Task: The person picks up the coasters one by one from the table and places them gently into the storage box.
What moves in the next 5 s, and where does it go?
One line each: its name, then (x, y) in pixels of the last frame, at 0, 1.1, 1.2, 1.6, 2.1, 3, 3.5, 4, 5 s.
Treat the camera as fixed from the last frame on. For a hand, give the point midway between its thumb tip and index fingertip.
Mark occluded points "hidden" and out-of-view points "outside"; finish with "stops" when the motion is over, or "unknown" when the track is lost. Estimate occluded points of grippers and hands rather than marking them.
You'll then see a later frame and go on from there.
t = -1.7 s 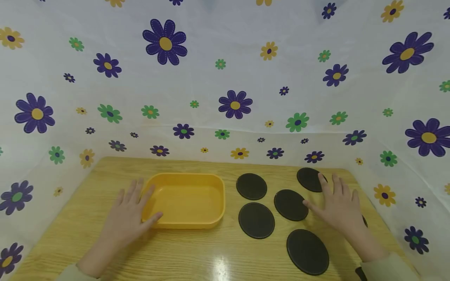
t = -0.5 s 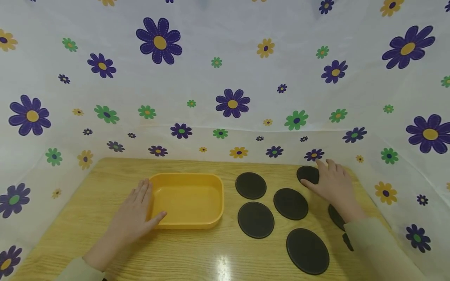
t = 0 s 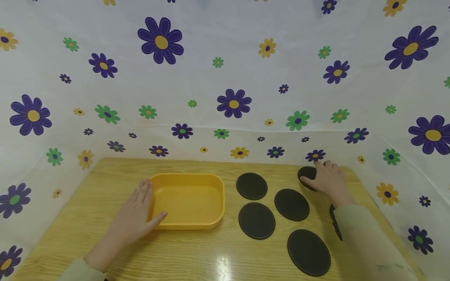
round black coaster: (311, 178) (310, 179) (311, 179) (309, 178) (297, 171) (250, 173) (220, 182) (199, 193) (197, 203)
right hand: (307, 168) (304, 172) (304, 172) (304, 172) (291, 168) (244, 172) (216, 182) (195, 192) (192, 203)

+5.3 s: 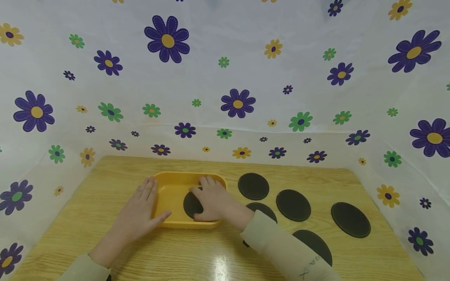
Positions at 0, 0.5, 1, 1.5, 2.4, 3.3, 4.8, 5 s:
round black coaster: (253, 186) (253, 186) (253, 186) (253, 186) (252, 184) (249, 178) (200, 191) (198, 197)
right hand: (194, 200) (204, 189) (227, 175) (241, 177) (244, 182) (241, 175) (194, 191) (191, 194)

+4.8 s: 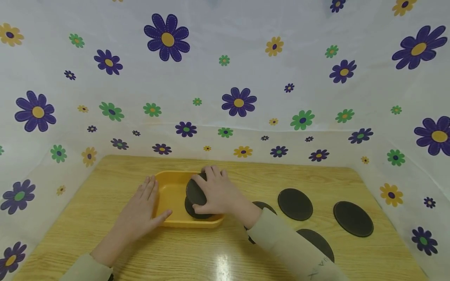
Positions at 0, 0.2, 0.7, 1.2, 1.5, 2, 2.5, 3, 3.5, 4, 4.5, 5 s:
round black coaster: (201, 190) (199, 196) (198, 202) stops
round black coaster: (261, 218) (261, 218) (261, 218) (261, 218) (261, 218) (261, 218) (261, 218) (261, 218) (261, 218) (261, 220) (260, 217) (259, 207)
right hand: (195, 190) (192, 193) (190, 201) (191, 198) (195, 195) (210, 193) (229, 200) (243, 207) (247, 216) (248, 217) (249, 215) (249, 205)

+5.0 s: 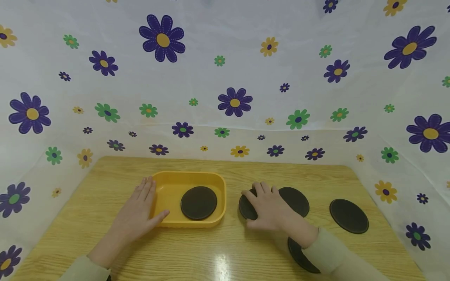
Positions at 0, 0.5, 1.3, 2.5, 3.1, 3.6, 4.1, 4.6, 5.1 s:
round black coaster: (256, 206) (246, 193) (216, 188) (198, 200) stops
right hand: (246, 204) (237, 192) (208, 190) (192, 199) (192, 198) (200, 194) (218, 192) (239, 189) (261, 190)

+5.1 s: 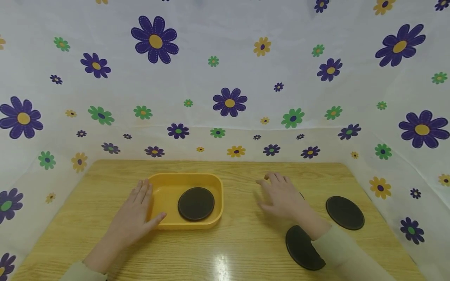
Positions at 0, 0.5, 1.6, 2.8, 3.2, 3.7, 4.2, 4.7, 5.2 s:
round black coaster: (288, 201) (288, 201) (288, 200) (283, 193) (271, 186) (248, 180) (225, 184) (209, 192) (197, 198)
right hand: (258, 190) (271, 193) (276, 197) (274, 190) (264, 184) (241, 179) (219, 183) (203, 192) (191, 196)

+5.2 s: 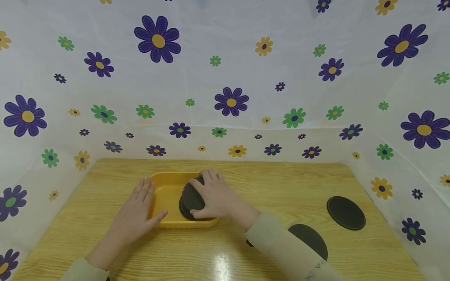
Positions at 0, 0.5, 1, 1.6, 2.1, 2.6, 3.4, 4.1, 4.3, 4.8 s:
right hand: (192, 195) (189, 198) (189, 200) (192, 196) (204, 200) (229, 206) (268, 215) (287, 231) (288, 235) (288, 238)

